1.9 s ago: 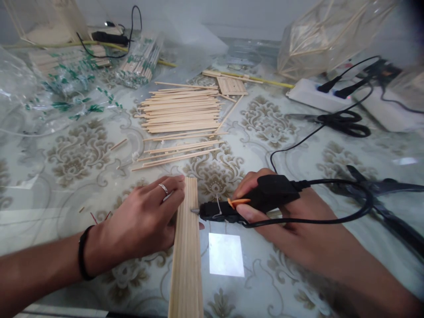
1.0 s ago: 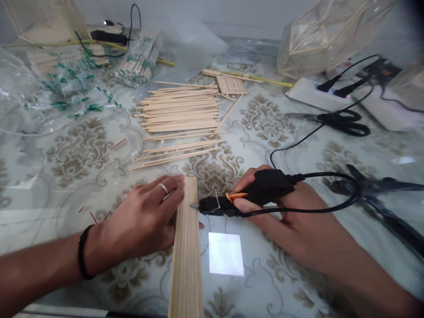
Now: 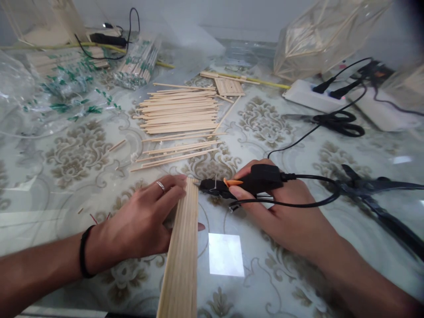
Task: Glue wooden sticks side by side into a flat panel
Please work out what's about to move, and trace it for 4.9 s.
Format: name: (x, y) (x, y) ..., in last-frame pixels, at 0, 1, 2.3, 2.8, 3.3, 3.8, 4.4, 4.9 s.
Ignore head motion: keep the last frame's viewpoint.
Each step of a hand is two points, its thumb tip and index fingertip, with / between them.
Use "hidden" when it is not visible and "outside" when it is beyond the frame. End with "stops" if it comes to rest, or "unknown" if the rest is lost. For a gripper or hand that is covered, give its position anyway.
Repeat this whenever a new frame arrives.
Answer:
black hot glue gun with orange trigger: (244, 185) (246, 182) (264, 197) (268, 201) (272, 206) (274, 206) stops
flat panel of glued wooden sticks: (182, 247) (192, 245) (194, 241) (194, 242) (195, 241) (195, 243) stops
left hand: (199, 224)/(193, 195) (188, 225)/(193, 214) (194, 248)/(198, 208) (197, 254)/(199, 205) (196, 256)/(200, 201) stops
right hand: (231, 185)/(237, 194) (236, 184)/(240, 194) (245, 194)/(250, 197) (245, 200)/(250, 202) (248, 202)/(253, 204) (250, 202)/(262, 211) (249, 204)/(262, 213) (251, 206)/(266, 220)

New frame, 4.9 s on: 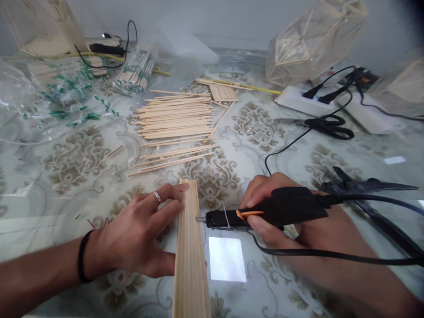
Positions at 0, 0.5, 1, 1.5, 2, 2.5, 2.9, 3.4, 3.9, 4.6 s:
black hot glue gun with orange trigger: (266, 211) (264, 210) (262, 210) (261, 209) (260, 211) (257, 206) (257, 205) (253, 199) (253, 197) (257, 204)

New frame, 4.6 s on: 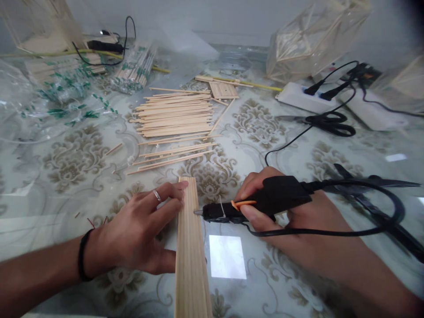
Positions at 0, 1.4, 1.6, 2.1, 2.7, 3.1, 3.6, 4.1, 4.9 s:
black hot glue gun with orange trigger: (257, 201) (259, 205) (260, 206) (261, 209) (262, 211) (263, 212) stops
right hand: (237, 204)/(243, 209) (240, 205)/(246, 210) (240, 207)/(245, 209) (240, 208)/(248, 214) (241, 209)/(253, 218) (240, 210)/(256, 220) (241, 212)/(257, 222) (242, 211)/(253, 222) (244, 213)/(257, 224)

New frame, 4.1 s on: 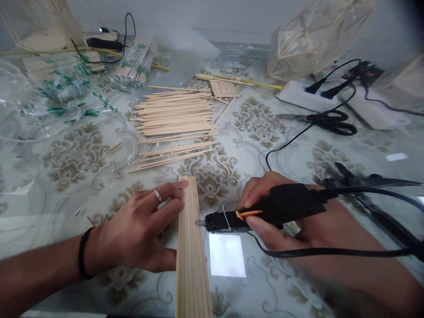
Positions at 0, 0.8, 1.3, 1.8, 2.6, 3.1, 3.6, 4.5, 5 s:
black hot glue gun with orange trigger: (264, 211) (266, 213) (266, 216) (266, 217) (268, 218) (268, 218) (270, 220) (270, 224) (271, 226)
right hand: (243, 210)/(255, 221) (245, 212)/(258, 223) (246, 215)/(260, 225) (243, 216)/(263, 227) (243, 221)/(257, 228) (240, 236)/(248, 226) (243, 235)/(248, 229) (245, 233)/(253, 236) (245, 237)/(257, 239)

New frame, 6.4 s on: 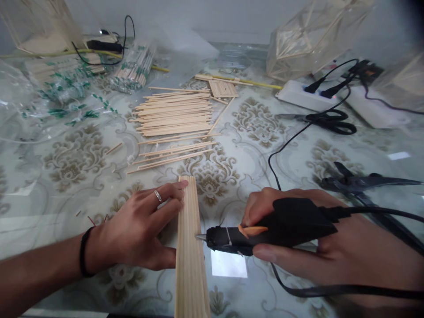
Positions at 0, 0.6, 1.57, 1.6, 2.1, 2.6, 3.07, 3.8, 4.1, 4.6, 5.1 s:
right hand: (243, 242)/(254, 240) (244, 244)/(258, 245) (242, 241)/(257, 243) (242, 241)/(257, 243) (243, 243)/(257, 243) (246, 245)/(257, 244) (244, 244)/(256, 243) (249, 250)/(261, 248) (246, 250)/(259, 247) (246, 250)/(258, 245) (247, 252)/(260, 248)

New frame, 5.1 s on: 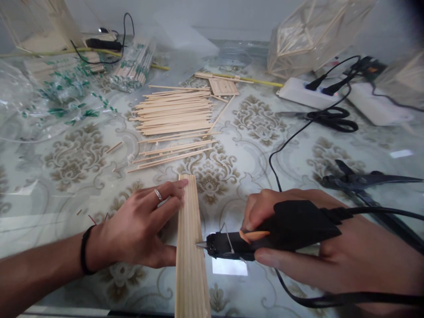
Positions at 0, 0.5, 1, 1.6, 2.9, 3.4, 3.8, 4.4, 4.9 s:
black hot glue gun with orange trigger: (273, 233) (274, 234) (275, 235) (276, 236) (277, 238) (277, 239) (277, 240) stops
left hand: (198, 260)/(194, 209) (201, 263)/(192, 210) (202, 268)/(193, 212) (199, 262)/(193, 209) (199, 258)/(193, 210) (200, 258)/(193, 211) (199, 260)/(194, 209) (199, 260)/(194, 208) (201, 263)/(192, 209)
right hand: (247, 250)/(260, 246) (247, 251)/(258, 247) (247, 248)/(257, 244) (247, 245)/(258, 248) (247, 250)/(259, 250) (247, 250)/(260, 252) (249, 252)/(261, 253) (250, 252)/(266, 254) (251, 252)/(268, 253)

